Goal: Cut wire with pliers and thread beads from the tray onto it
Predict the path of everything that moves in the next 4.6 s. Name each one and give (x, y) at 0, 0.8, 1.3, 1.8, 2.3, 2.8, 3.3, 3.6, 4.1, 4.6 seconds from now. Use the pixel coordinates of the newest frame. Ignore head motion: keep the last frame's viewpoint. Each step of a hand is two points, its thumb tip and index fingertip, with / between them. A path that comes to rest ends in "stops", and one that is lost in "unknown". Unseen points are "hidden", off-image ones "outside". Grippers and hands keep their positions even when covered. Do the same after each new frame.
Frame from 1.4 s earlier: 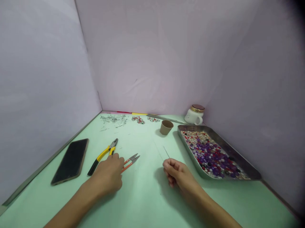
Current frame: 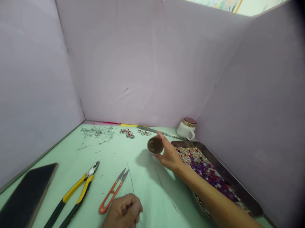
small brown cup: (155, 146) (170, 127) stops
orange thread snips: (115, 190) (115, 190) (115, 190) (118, 187) (118, 186) (126, 184) (130, 200) (107, 166) (86, 158) (82, 162)
yellow and black pliers: (77, 193) (77, 193) (77, 193) (77, 193) (77, 193) (77, 193) (77, 193) (77, 193) (77, 193) (86, 190)
long thin wire: (134, 193) (134, 200) (134, 204) (149, 203) (147, 198) (151, 202) (159, 206) (157, 202) stops
right hand: (156, 152)/(157, 132) (167, 129)/(174, 121) (140, 219)/(142, 218) (146, 205)/(149, 213) (143, 205)/(143, 207) (147, 205)/(148, 204) (156, 201)/(154, 205) (154, 202)/(150, 205) (153, 203)/(148, 203) (152, 206)/(146, 197)

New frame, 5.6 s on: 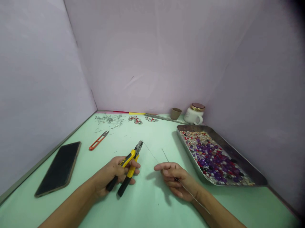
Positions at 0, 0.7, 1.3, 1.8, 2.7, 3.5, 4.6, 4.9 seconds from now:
yellow and black pliers: (129, 163) (126, 163) (118, 174) (124, 171) (138, 172) (144, 171) stops
long thin wire: (165, 169) (166, 170) (157, 162) (157, 164) (168, 170) (168, 167) stops
left hand: (124, 181)/(137, 166) (122, 180)/(135, 166) (127, 191)/(137, 181) (128, 192)/(137, 181) (124, 182)/(133, 169) (129, 188)/(141, 177) (130, 189)/(141, 179) (130, 189)/(140, 181)
right hand: (163, 173)/(156, 169) (164, 173)/(156, 168) (156, 157)/(153, 162) (152, 157)/(153, 162) (157, 158)/(158, 162) (160, 158)/(161, 162) (159, 157)/(160, 162) (157, 157)/(158, 162)

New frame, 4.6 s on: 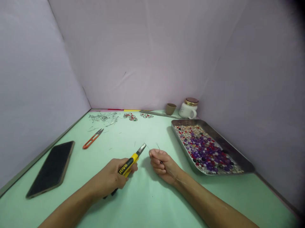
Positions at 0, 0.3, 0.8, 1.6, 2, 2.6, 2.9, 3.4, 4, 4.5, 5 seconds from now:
yellow and black pliers: (127, 167) (128, 167) (124, 162) (125, 163) (124, 164) (121, 160) (108, 147) (123, 161) (123, 160) (114, 153) (125, 168)
long thin wire: (160, 161) (159, 161) (155, 157) (154, 160) (154, 160) (152, 159) (152, 155) (151, 157) (152, 155) (150, 158) (151, 155)
left hand: (123, 184)/(134, 174) (123, 184)/(133, 176) (119, 179)/(128, 170) (120, 180)/(128, 172) (118, 181)/(125, 172) (112, 171)/(121, 161) (105, 161)/(109, 151) (118, 179)/(124, 169) (117, 177)/(123, 167) (111, 165)/(119, 155) (115, 187)/(124, 177)
right hand: (152, 152)/(153, 156) (151, 152)/(152, 156) (150, 152)/(151, 156) (148, 153)/(149, 157) (149, 153)/(150, 157) (147, 156)/(150, 160) (151, 153)/(151, 157) (151, 155)/(153, 160) (152, 155)/(154, 160) (149, 159)/(151, 162) (150, 152)/(151, 156)

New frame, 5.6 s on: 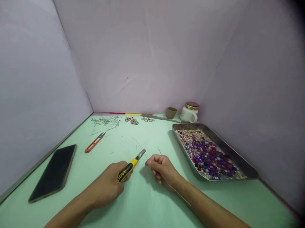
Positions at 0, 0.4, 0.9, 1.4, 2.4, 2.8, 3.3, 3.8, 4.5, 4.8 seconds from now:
yellow and black pliers: (127, 171) (102, 148) (129, 175) (125, 169) (128, 171) (123, 166) (131, 172) (121, 162) (130, 176) (130, 175)
long thin wire: (149, 162) (151, 162) (151, 162) (151, 161) (152, 161) (151, 160) (153, 157) (151, 159) stops
left hand: (118, 187)/(126, 179) (106, 160)/(110, 152) (119, 194)/(129, 183) (117, 186)/(123, 178) (118, 191)/(128, 179) (117, 182)/(128, 173) (120, 193)/(128, 181) (119, 179)/(127, 169) (121, 196)/(128, 185) (120, 194)/(130, 185)
right hand: (147, 161)/(148, 165) (149, 162)/(152, 165) (149, 160)/(152, 164) (149, 160)/(151, 163) (154, 164)/(154, 166) (152, 159)/(153, 164) (152, 156)/(152, 161) (150, 159)/(152, 163) stops

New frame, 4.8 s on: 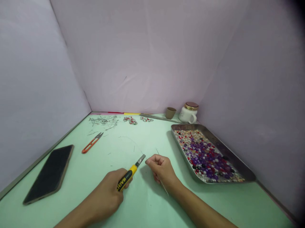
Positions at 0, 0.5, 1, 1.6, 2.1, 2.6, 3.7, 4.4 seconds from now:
yellow and black pliers: (127, 178) (121, 173) (120, 173) (124, 177) (113, 164) (122, 174) (126, 163) (131, 171)
long thin wire: (148, 160) (146, 163) (148, 159) (145, 162) (149, 158) (147, 162) (144, 166) (145, 158)
left hand: (116, 197)/(126, 188) (113, 192)/(123, 182) (110, 193)/(119, 181) (113, 194)/(123, 186) (107, 183)/(117, 170) (111, 192)/(121, 183) (136, 164)/(135, 165) (138, 183)/(138, 181)
right hand: (146, 160)/(149, 166) (145, 162)/(148, 167) (146, 158)/(150, 165) (144, 162)/(148, 168) (149, 158)/(151, 163) (148, 162)/(148, 167) (145, 167)/(144, 173) (153, 163)/(144, 158)

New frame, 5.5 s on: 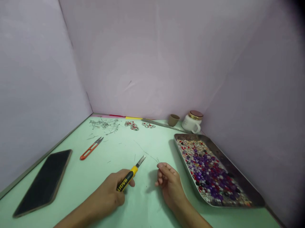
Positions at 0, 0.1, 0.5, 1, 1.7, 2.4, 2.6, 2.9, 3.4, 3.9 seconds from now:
yellow and black pliers: (127, 180) (128, 181) (128, 181) (126, 180) (124, 175) (125, 178) (127, 184) (129, 185) (108, 161) (130, 190)
long thin wire: (158, 163) (158, 163) (156, 165) (153, 168) (154, 173) (159, 175) (159, 175) (158, 175) stops
left hand: (120, 199)/(131, 186) (120, 201)/(132, 188) (121, 200)/(132, 188) (115, 198)/(129, 189) (118, 192)/(125, 184) (118, 199)/(125, 190) (118, 203)/(125, 192) (118, 204)/(127, 194) (112, 176)/(116, 166) (119, 213)/(129, 201)
right hand: (159, 163)/(160, 168) (159, 164)/(159, 169) (156, 165)/(157, 170) (154, 169)/(153, 174) (155, 171)/(154, 178) (156, 171)/(157, 175) (156, 170)/(157, 175) (154, 171)/(157, 177) (156, 172)/(158, 177) (153, 171)/(157, 179)

